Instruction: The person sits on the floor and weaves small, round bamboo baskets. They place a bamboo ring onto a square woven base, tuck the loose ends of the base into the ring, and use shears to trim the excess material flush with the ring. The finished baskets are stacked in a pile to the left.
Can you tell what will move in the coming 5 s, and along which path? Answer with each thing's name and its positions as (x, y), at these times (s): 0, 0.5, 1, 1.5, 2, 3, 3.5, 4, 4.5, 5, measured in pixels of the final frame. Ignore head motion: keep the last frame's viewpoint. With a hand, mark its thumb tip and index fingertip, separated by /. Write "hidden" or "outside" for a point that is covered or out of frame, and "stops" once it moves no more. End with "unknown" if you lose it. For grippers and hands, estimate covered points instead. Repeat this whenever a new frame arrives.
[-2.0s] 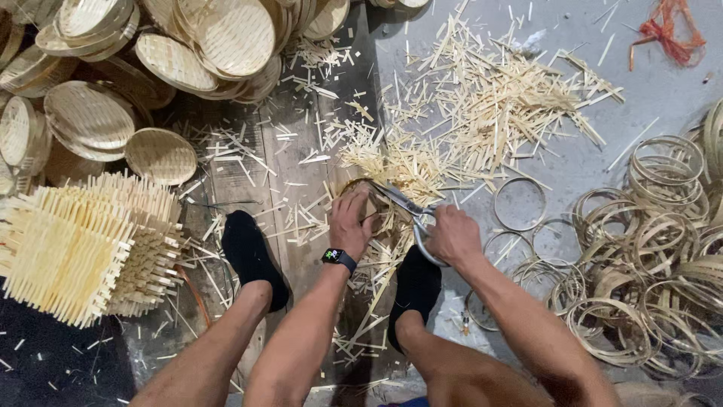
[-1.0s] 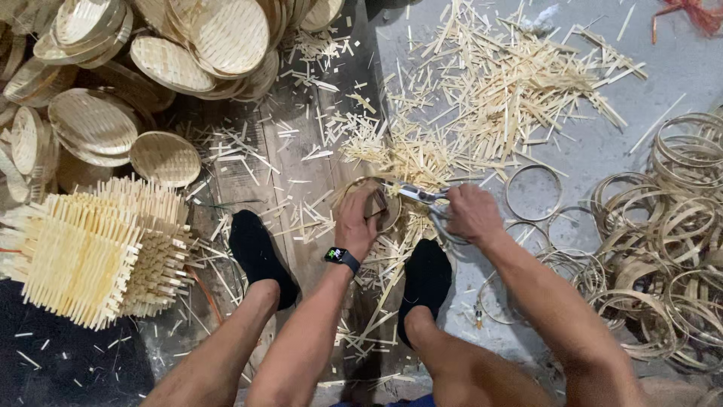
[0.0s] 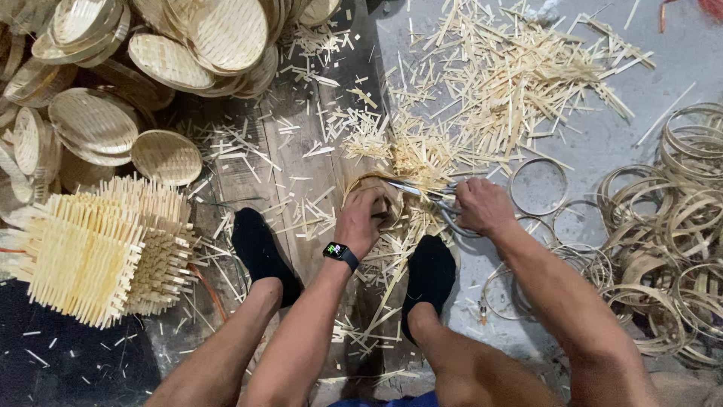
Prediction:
metal shears: (436, 196) (436, 196) (436, 195) (435, 191) (465, 185) (474, 168) stops
round wooden mold with block handle: (374, 201) (369, 201) (373, 202) (373, 201) (376, 202) (388, 219) (388, 219) (384, 215) (390, 223) (410, 223)
small round bamboo basket: (373, 200) (368, 201) (372, 202) (373, 201) (376, 202) (383, 219) (389, 218) (384, 215) (382, 216) (248, 113)
left hand: (369, 218)/(380, 192) (382, 220)/(378, 194) (373, 219)/(371, 192) (386, 217)/(384, 191) (375, 215)/(387, 198) (367, 203)/(361, 201) (368, 202)/(363, 202) (369, 237)/(372, 235) (379, 210)/(380, 202) (206, 134)/(235, 125)
right hand: (455, 204)/(467, 193) (452, 205)/(466, 193) (448, 205)/(467, 192) (442, 209)/(467, 188) (468, 202)/(488, 201) (458, 206)/(476, 192) (409, 201)/(413, 206) (407, 223)/(413, 231) (392, 230)/(396, 225) (430, 218)/(420, 223)

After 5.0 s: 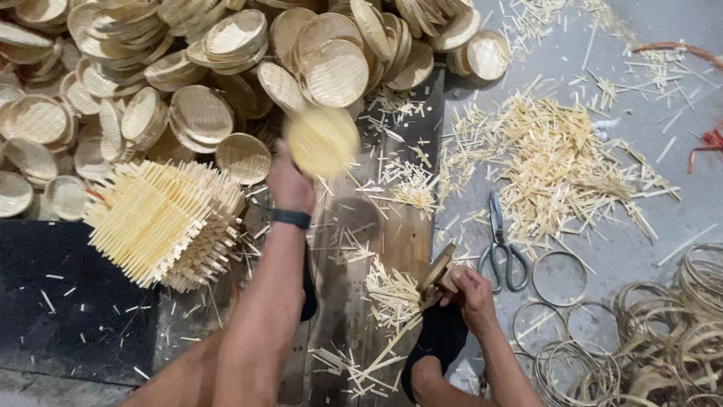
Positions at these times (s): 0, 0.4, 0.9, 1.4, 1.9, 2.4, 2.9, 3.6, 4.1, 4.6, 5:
round wooden mold with block handle: (438, 271) (413, 268) (404, 251) (404, 247) (403, 247) (406, 249) hidden hidden hidden hidden hidden
small round bamboo basket: (323, 141) (234, 35) stops
woven bamboo base: (145, 222) (145, 222) (145, 222) (160, 210) (173, 211) (193, 163) (415, 242) (405, 243) (404, 247) (421, 255) (421, 255)
thin bamboo ring: (559, 278) (559, 278) (559, 278) (559, 278) (559, 278) (559, 278) (559, 278) (559, 278) (573, 271) (528, 299) (457, 346)
left hand: (290, 149)/(313, 147) (398, 244)/(398, 253) (257, 206)/(220, 173) (161, 192)/(157, 188) (155, 239)/(149, 241) (147, 168)/(145, 173) (378, 228)/(358, 208) (378, 247)/(370, 243) (379, 248)/(353, 230) (419, 226)/(426, 232) (432, 262)/(443, 276)
right hand: (457, 272)/(445, 275) (435, 268)/(421, 264) (424, 258)/(417, 261) (424, 259)/(420, 268) (424, 258)/(419, 271) (430, 261)/(430, 259) (447, 250)/(445, 236) (427, 251)/(430, 245) (533, 275)/(546, 275) (484, 305)/(475, 296) (465, 289)/(466, 277)

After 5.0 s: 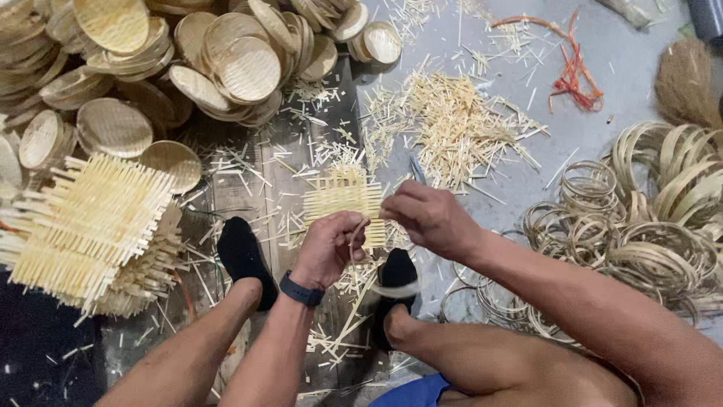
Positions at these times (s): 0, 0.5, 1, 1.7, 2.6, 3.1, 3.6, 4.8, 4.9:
thin bamboo ring: (384, 258) (384, 261) (358, 219) (362, 223) (345, 230) (349, 218) stops
left hand: (354, 207)/(367, 219) (327, 185)/(343, 227) (316, 186)/(336, 193) (334, 193)/(343, 196) (314, 200)/(316, 208) (323, 221)/(319, 217) (321, 219)/(314, 214) (323, 222)/(317, 217) (325, 217)/(320, 209)
right hand: (384, 218)/(383, 208) (354, 233)/(352, 223) (398, 181)/(384, 197) (382, 190)/(379, 212) (373, 210)/(373, 209) (375, 214)/(378, 206) (371, 211)/(374, 203) (370, 214)/(374, 210) (365, 214)/(369, 218)

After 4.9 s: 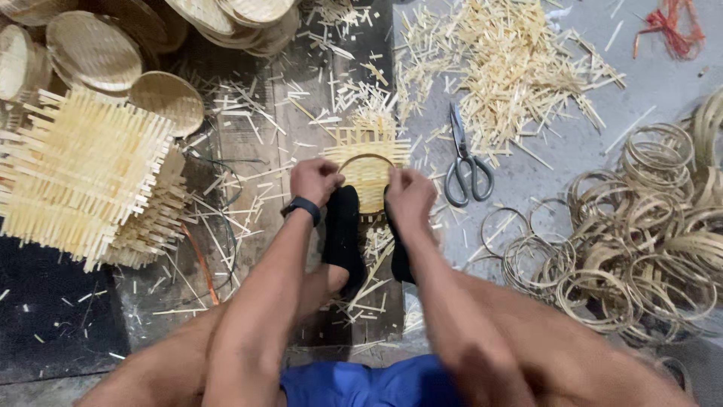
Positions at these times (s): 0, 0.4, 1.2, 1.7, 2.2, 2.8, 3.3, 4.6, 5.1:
metal shears: (463, 157) (463, 157) (463, 157) (463, 157) (464, 162) (451, 206) (418, 200) (419, 181) (417, 177)
woven bamboo base: (366, 177) (376, 176) (373, 178) (377, 169) (405, 177) (390, 149) (387, 158) (398, 165) (397, 163)
thin bamboo ring: (366, 184) (372, 181) (368, 188) (368, 172) (377, 180) (368, 168) (371, 175) (375, 184) (373, 182)
left hand: (342, 175)/(337, 166) (372, 157)/(371, 150) (364, 154)/(356, 164) (364, 163)/(362, 149) (371, 213)/(381, 183) (370, 180)/(365, 156) (384, 185)/(361, 169) (368, 198)/(384, 170) (384, 196)/(384, 167)
right hand: (388, 177)/(392, 181) (367, 206)/(362, 220) (384, 162)/(393, 181) (494, 117)/(503, 122) (454, 200)/(472, 186) (449, 230)/(460, 224) (420, 218)/(439, 213) (431, 196)/(442, 184) (429, 192)/(446, 179)

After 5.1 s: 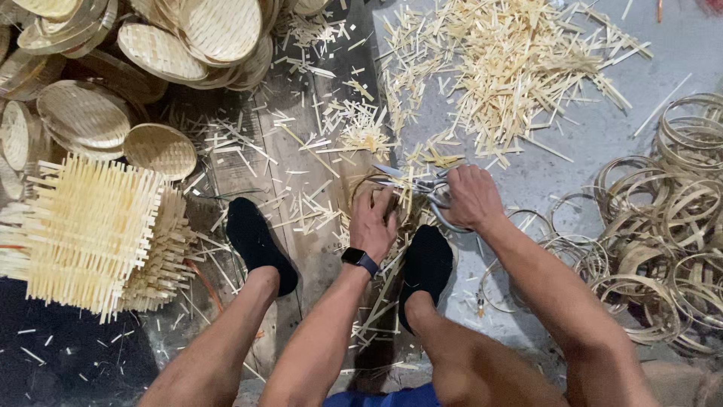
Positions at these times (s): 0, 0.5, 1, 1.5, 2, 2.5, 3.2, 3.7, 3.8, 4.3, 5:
metal shears: (427, 189) (426, 191) (426, 192) (426, 194) (425, 193) (429, 194) (431, 196) (466, 173) stops
round wooden mold with block handle: (376, 203) (377, 204) (379, 205) (376, 206) (382, 211) (378, 210) (378, 212) (385, 218) (385, 218) (385, 218) (379, 215)
woven bamboo base: (376, 201) (377, 202) (378, 204) (375, 206) (381, 209) (377, 210) (378, 212) (379, 217) (386, 220) (389, 217) (379, 215)
thin bamboo ring: (376, 202) (377, 203) (378, 205) (375, 206) (381, 209) (377, 210) (378, 212) (379, 217) (386, 219) (389, 217) (379, 215)
left hand: (390, 215)/(386, 185) (379, 218)/(384, 191) (385, 219)/(380, 192) (381, 221)/(374, 191) (382, 226)/(384, 198) (386, 224)/(385, 197) (371, 229)/(391, 212) (357, 204)/(349, 199) (364, 208)/(357, 202) (368, 204)/(361, 204) (364, 233)/(368, 228)
right hand: (443, 202)/(461, 185) (445, 198)/(457, 186) (447, 202)/(458, 188) (446, 200)/(455, 190) (441, 205)/(456, 188) (435, 208)/(457, 185) (449, 202)/(461, 192) (445, 201)/(453, 182) (412, 204)/(416, 195) (404, 197)/(407, 199) (401, 219)/(403, 222)

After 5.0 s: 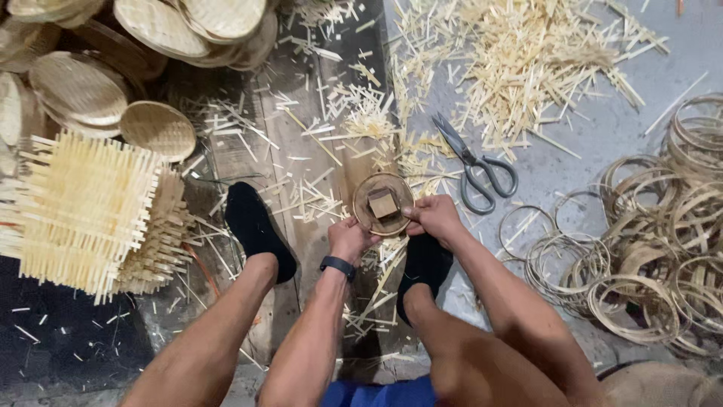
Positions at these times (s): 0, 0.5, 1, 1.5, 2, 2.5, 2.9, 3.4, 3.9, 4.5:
round wooden mold with block handle: (383, 205) (389, 204) (402, 207) (376, 215) (365, 192) (371, 188) (372, 189) (370, 190) hidden hidden
woven bamboo base: (383, 205) (380, 195) (251, 70) outside outside outside outside hidden hidden hidden
thin bamboo ring: (383, 205) (380, 195) (251, 70) outside outside outside outside hidden hidden hidden
woven bamboo base: (79, 214) (79, 214) (79, 214) (79, 214) (79, 214) (85, 193) (79, 182) (302, 144) (347, 170) (371, 189)
woven bamboo base: hidden hidden hidden hidden hidden hidden hidden (309, 119) (323, 110) (323, 110)
left hand: (367, 222)/(371, 217) (377, 194)/(377, 183) (202, 87)/(237, 78) (365, 201)/(373, 209) (177, 188)/(121, 172) (125, 208)/(92, 225) (63, 206)/(59, 213) (269, 176)/(266, 168) (314, 188)/(313, 183) (340, 192)/(334, 189)
right hand: (406, 209)/(407, 212) (390, 213)/(396, 205) (420, 208)/(412, 213) (401, 198)/(385, 201) (389, 197)/(385, 198) (399, 197)/(395, 208) (399, 197)/(397, 209) (425, 179)/(418, 177) (426, 175)/(409, 164) (399, 187)/(405, 178)

